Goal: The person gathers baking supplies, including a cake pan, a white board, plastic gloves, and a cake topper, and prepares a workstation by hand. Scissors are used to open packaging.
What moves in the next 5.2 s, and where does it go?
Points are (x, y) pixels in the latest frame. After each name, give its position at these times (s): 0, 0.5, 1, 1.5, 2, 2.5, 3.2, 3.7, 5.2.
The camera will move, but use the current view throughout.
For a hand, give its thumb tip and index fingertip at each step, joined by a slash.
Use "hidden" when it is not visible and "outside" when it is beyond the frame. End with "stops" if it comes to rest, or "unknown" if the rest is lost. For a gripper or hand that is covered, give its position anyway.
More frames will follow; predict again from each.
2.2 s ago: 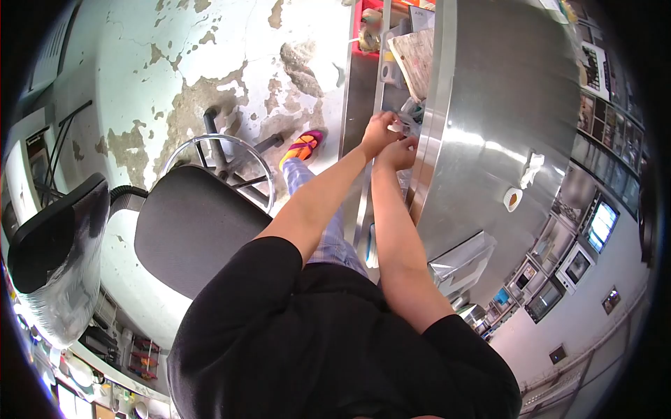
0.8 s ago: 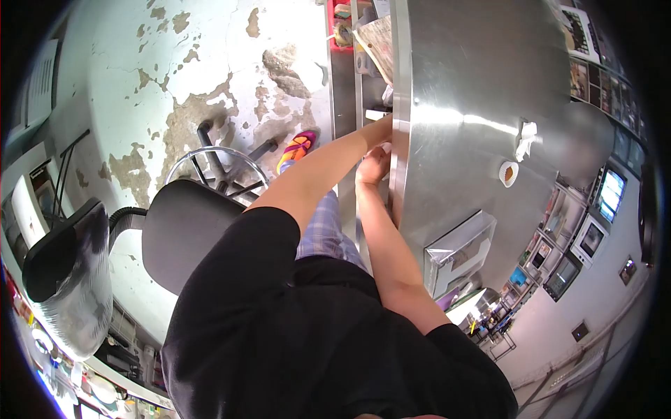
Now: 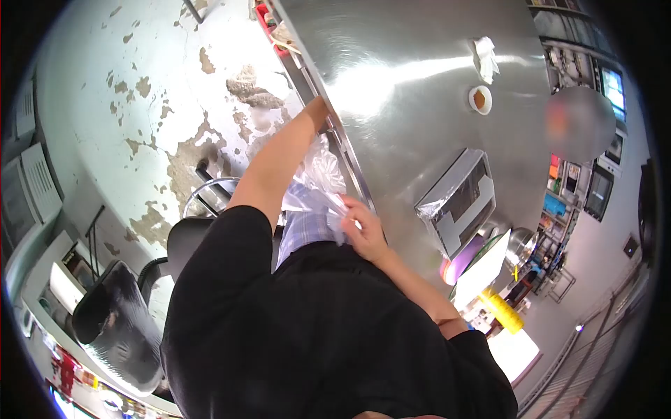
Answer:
clear plastic glove: (320, 178) (387, 218) (426, 278) (419, 296) (447, 308) (434, 340) (423, 343) (414, 299) (447, 362)
number 1 template: (463, 205) (463, 205) (463, 205) (459, 206) (499, 232) (458, 322) (434, 307) (440, 303) (440, 303)
square metal pan with chocolate cake: (457, 202) (457, 202) (457, 202) (457, 202) (457, 202) (457, 202) (457, 199) (461, 211) (467, 339)
clear cling film sheet: (449, 199) (449, 199) (449, 199) (449, 199) (449, 199) (449, 199) (453, 192) (457, 204) (465, 334)
left hand: (362, 82)/(359, 67) (322, 93)/(317, 77) (339, 168)/(329, 156) (450, 247)/(466, 231) (487, 284)/(487, 284) (457, 332)/(459, 324) (439, 230)/(427, 221) (456, 201)/(439, 188) (466, 337)/(469, 327)
right hand: (343, 222)/(348, 224) (440, 225)/(433, 230) (446, 263)/(435, 264) (433, 289)/(434, 281) (450, 309)/(456, 294) (449, 342)/(446, 337) (433, 338)/(425, 338) (451, 281)/(450, 263) (457, 359)/(456, 358)

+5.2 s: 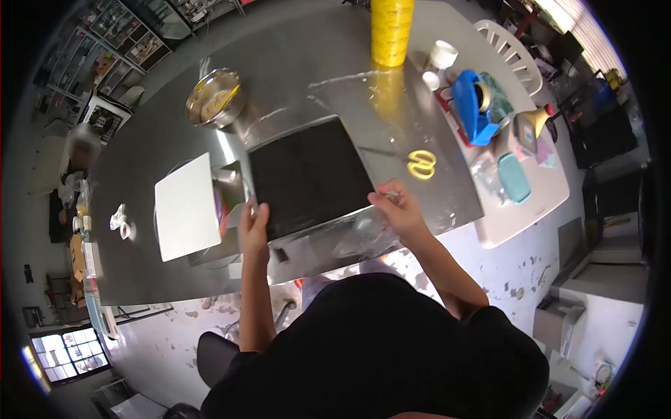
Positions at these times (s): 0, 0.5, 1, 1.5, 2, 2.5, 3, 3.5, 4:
clear plastic glove: (362, 235) (439, 159) (448, 159) (456, 160) (453, 137) (420, 63) (435, 85) (431, 90) (436, 154)
square metal pan with chocolate cake: (310, 178) (401, 113) (403, 108) stops
clear cling film sheet: (310, 178) (400, 112) (401, 110) (405, 110) (414, 90) (386, 48) (384, 69) stops
left hand: (265, 205)/(260, 195) (368, 116)/(358, 118) (377, 130)/(368, 128) (378, 121)/(372, 119) (407, 58)/(403, 58) (361, 24)/(355, 22) (352, 71)/(357, 68) (416, 99)/(418, 88) (416, 158)/(417, 157)
right hand: (373, 197)/(378, 196) (449, 128)/(451, 127) (446, 134)/(448, 130) (449, 136)/(452, 136) (448, 109)/(452, 110) (418, 28)/(419, 29) (416, 63)/(415, 61) (444, 64)/(439, 67) (474, 135)/(466, 139)

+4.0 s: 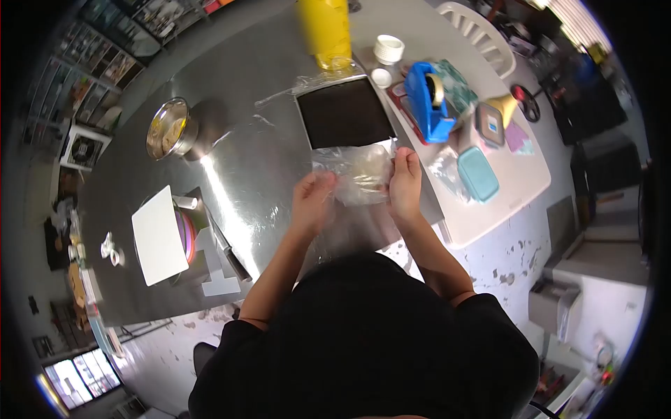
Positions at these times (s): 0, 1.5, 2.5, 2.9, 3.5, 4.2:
clear plastic glove: (359, 175) (524, 415) (575, 409) hidden (575, 408) (547, 414)
left hand: (336, 182)/(339, 179) (537, 405)/(534, 403) unknown
right hand: (403, 146)/(395, 152) outside unknown

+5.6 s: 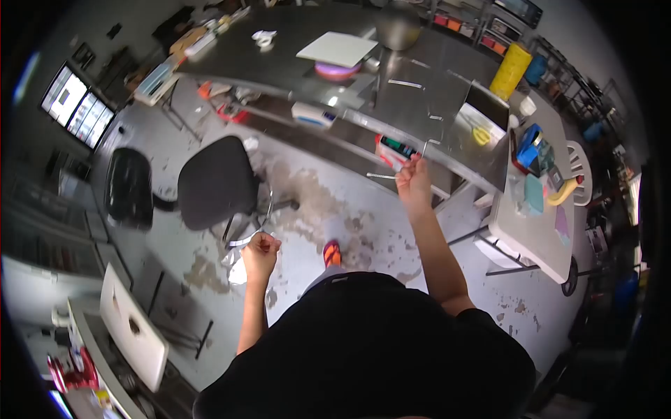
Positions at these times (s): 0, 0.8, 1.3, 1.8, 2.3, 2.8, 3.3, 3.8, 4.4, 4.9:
clear plastic glove: (243, 262) (379, 82) (396, 74) (407, 67) (387, 55) (349, 62) (297, 78) (296, 72) (355, 72) (338, 62)
wire cake leveler: (425, 131) (406, 78) stops
yellow-handled scissors: (477, 132) (477, 132) (477, 132) (477, 132) (481, 129) (454, 122) (325, 90) (318, 77) stops
left hand: (275, 239)/(271, 240) (387, 87)/(385, 85) (400, 64)/(397, 60) (394, 59)/(394, 56) (390, 63)/(389, 60) (361, 72)/(359, 71) (322, 80)/(321, 81) (322, 74)/(323, 71) (355, 73)/(354, 68) (353, 68)/(345, 54)
right hand: (423, 158)/(413, 156) (405, 80)/(400, 82) (402, 72)/(401, 72) (421, 62)/(419, 66) (471, 124)/(479, 118) (454, 116)/(460, 118) (325, 83)/(327, 83) (327, 74)/(320, 67) (363, 68)/(365, 72) (364, 53)/(369, 58)

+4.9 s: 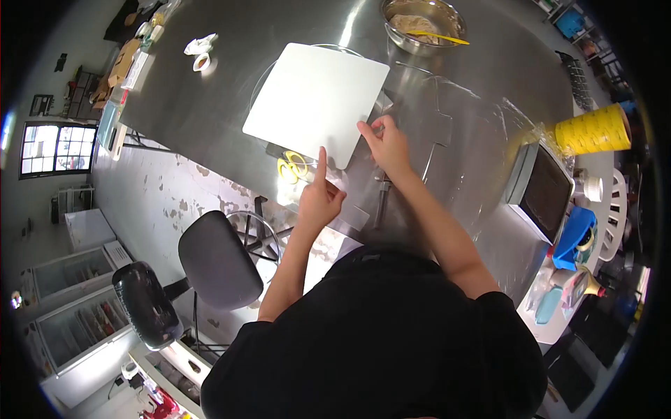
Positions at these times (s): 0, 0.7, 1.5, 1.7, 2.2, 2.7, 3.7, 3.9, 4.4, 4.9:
clear plastic glove: (312, 186) (298, 185) (294, 186) (297, 184) (297, 182) (293, 175) (283, 196) (280, 181) (290, 188) (292, 225)
left hand: (342, 194)/(323, 153) (336, 185)/(316, 148) (327, 193)/(306, 154) (328, 192)/(308, 154) (328, 193)/(312, 152) (329, 194)/(312, 153) (328, 195)/(322, 172) (322, 194)/(312, 160) (325, 199)/(303, 157) (338, 246)/(332, 217)
right hand: (362, 130)/(374, 131) (338, 123)/(337, 100) (311, 136)/(307, 115) (323, 158)/(319, 148) (321, 97)/(315, 77) (300, 84)/(298, 63) (253, 189)/(254, 190) (329, 156)/(333, 163) (388, 217)/(388, 209) (382, 136)/(373, 133)

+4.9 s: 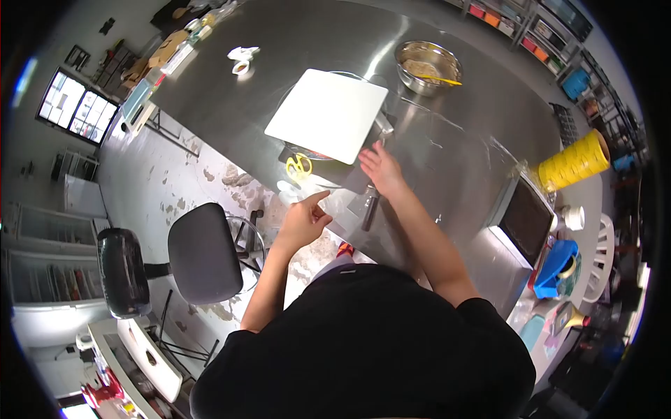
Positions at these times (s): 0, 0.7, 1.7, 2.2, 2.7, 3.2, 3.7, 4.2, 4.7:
clear plastic glove: (294, 192) (234, 142) (201, 126) (211, 114) (277, 169) (412, 241) (444, 263) (433, 251) (424, 203)
white square cake board: (327, 114) (269, 54) (312, 125) (303, 132) (309, 133) stops
purple and green cake turntable: (312, 150) (257, 72) (282, 57) stops
left hand: (329, 218)/(328, 193) (258, 153)/(275, 135) (223, 128)/(236, 110) (236, 124)/(244, 104) (287, 150)/(298, 132) (409, 230)/(412, 207) (434, 251)/(437, 230) (431, 234)/(431, 217) (424, 229)/(417, 213)
right hand: (380, 144)/(373, 145) (292, 70)/(303, 71) (319, 166)/(320, 166) (305, 169)/(314, 165) (302, 170)/(304, 173) (431, 238)/(431, 239) (458, 263)/(457, 262) (455, 240)/(456, 240) (429, 226)/(435, 230)

